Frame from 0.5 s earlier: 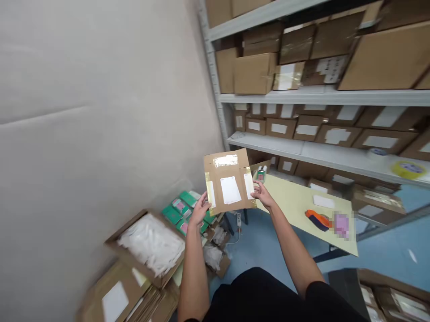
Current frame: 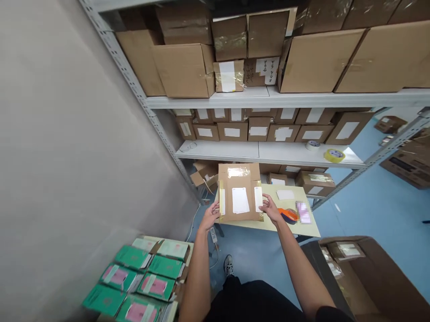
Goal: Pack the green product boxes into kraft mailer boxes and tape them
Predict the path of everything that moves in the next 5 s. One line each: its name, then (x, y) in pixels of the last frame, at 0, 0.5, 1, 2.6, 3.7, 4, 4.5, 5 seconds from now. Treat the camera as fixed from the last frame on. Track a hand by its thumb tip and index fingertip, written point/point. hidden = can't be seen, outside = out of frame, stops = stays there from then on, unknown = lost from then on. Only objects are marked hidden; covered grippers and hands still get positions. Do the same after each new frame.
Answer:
small kraft mailer box: (240, 191) (243, 194) (251, 190) (254, 189) (253, 195) (253, 196) (254, 196) (251, 204)
left hand: (221, 215)/(220, 200) (232, 202)/(235, 195) (252, 198)/(248, 192) (243, 189)/(239, 186) (244, 194)/(241, 193) (244, 195)/(235, 188) (248, 193)/(244, 186) (244, 198)/(241, 194)
right hand: (260, 207)/(260, 196) (253, 213)/(257, 205) (255, 210)/(254, 199) unknown

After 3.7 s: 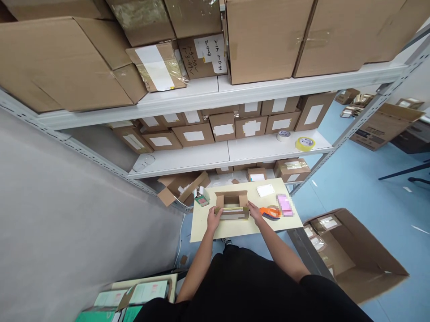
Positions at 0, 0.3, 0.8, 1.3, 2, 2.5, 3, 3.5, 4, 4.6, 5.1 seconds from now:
small kraft mailer box: (232, 206) (232, 207) (233, 207) (233, 215) (233, 209) (235, 212) (238, 214) stops
orange and blue tape dispenser: (270, 213) (270, 213) (270, 213) (270, 213) (272, 211) (268, 211) (256, 210) (242, 210) stops
left hand: (222, 209)/(219, 207) (222, 208)/(211, 202) (226, 206)/(220, 197) (223, 211)/(219, 206) (225, 206)/(222, 202) (228, 209)/(226, 204) (228, 209)/(226, 204) (229, 209)/(227, 205) (235, 196)/(235, 198) (231, 197)/(228, 194) (226, 199)/(225, 197)
right hand: (247, 202)/(247, 201) (244, 207)/(247, 201) (244, 207)/(251, 198) (244, 214)/(245, 205) (260, 208)/(261, 199) (267, 217)/(268, 213) unknown

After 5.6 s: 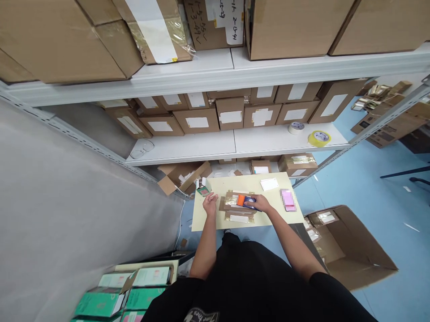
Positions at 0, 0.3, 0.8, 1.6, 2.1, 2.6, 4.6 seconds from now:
small kraft mailer box: (239, 207) (239, 207) (238, 208) (240, 205) (241, 204) (241, 204) (238, 195)
orange and blue tape dispenser: (247, 201) (244, 201) (245, 201) (261, 201) (267, 204) (261, 207) (272, 205)
left hand: (217, 194)/(214, 193) (219, 197)/(216, 197) (225, 200)/(224, 202) (227, 196)/(228, 197) (228, 196)/(227, 196) (227, 196)/(226, 196) (233, 207)/(225, 194)
right hand: (245, 202)/(251, 204) (243, 201)/(248, 201) (243, 201)/(247, 199) (255, 202)/(265, 202) (264, 205)/(271, 204) (262, 206)/(264, 207) (253, 206)/(254, 194)

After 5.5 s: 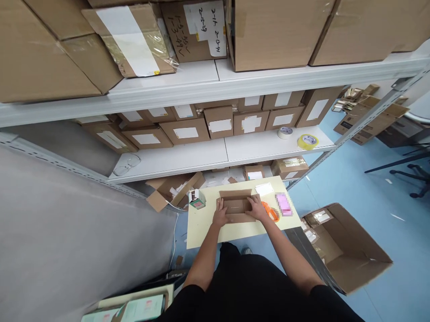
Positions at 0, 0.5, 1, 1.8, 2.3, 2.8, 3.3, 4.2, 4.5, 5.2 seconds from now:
small kraft mailer box: (236, 207) (235, 202) (233, 203) (197, 309) outside outside outside outside outside (231, 229)
handful of white paper filler: hidden hidden hidden hidden hidden hidden outside outside outside (227, 240)
left hand: (232, 222)/(229, 208) (232, 217)/(232, 215) (230, 217)/(230, 215) outside outside outside outside outside outside (228, 249)/(229, 244)

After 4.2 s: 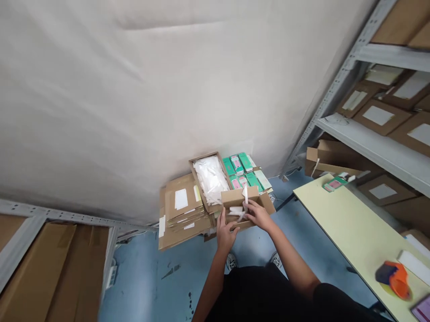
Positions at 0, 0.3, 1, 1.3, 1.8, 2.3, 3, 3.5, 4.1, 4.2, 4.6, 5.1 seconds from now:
small kraft mailer box: (242, 207) (281, 200) (367, 212) (366, 205) (358, 204) (358, 204) (358, 204) (358, 204) (360, 209) (360, 209) (359, 216) (353, 217)
green product box: (335, 183) (335, 183) (335, 183) (335, 183) (335, 183) (330, 173) (369, 203) (347, 215) (345, 214) (345, 212) (342, 217) (331, 217)
handful of white paper filler: (239, 208) (280, 205) (369, 208) (368, 198) (358, 190) (358, 190) (358, 190) hidden hidden hidden hidden hidden
left hand: (237, 227)/(238, 224) (271, 216)/(273, 214) (340, 214)/(344, 214) (340, 207)/(344, 207) (332, 171)/(335, 161) (334, 168)/(340, 165) (370, 181)/(368, 174) (348, 194)/(348, 188) (340, 212)/(343, 207) (340, 212)/(342, 208) (343, 218)/(341, 218) (341, 222)/(341, 225)
right hand: (248, 212)/(243, 205) (289, 209)/(285, 200) (376, 222)/(387, 213) (378, 211)/(386, 204) (346, 176)/(354, 173) (340, 168)/(345, 166) (396, 202)/(392, 205) (387, 223)/(393, 230) (365, 217)/(367, 221) (369, 217)/(368, 220) (369, 229)/(363, 229) (358, 229)/(357, 224)

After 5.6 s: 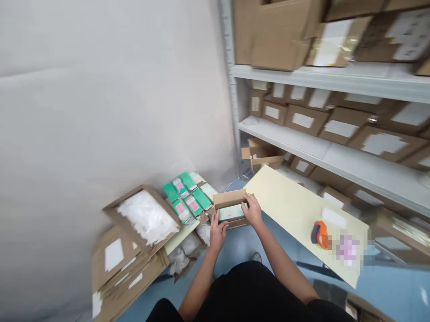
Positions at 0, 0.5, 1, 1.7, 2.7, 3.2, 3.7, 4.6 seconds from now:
small kraft mailer box: (231, 209) (166, 257) (147, 268) (155, 261) (261, 196) (280, 188) (278, 189) (277, 192)
green product box: (231, 213) (170, 257) (154, 267) (162, 260) (260, 200) (280, 191) (278, 192) (278, 194)
strips of white paper filler: hidden hidden (145, 226) (144, 234) hidden hidden (273, 189) hidden
left hand: (226, 224)/(229, 224) (167, 274)/(172, 271) (149, 287)/(156, 281) (154, 282)/(161, 276) (250, 207)/(253, 207) (270, 194)/(272, 196) (265, 190)/(264, 181) (268, 194)/(270, 186)
right hand: (243, 203)/(241, 196) (170, 235)/(167, 226) (142, 235)/(145, 223) (149, 238)/(146, 235) (278, 205)/(280, 194) (290, 205)/(296, 197) (291, 211)/(301, 205) (283, 205)/(288, 203)

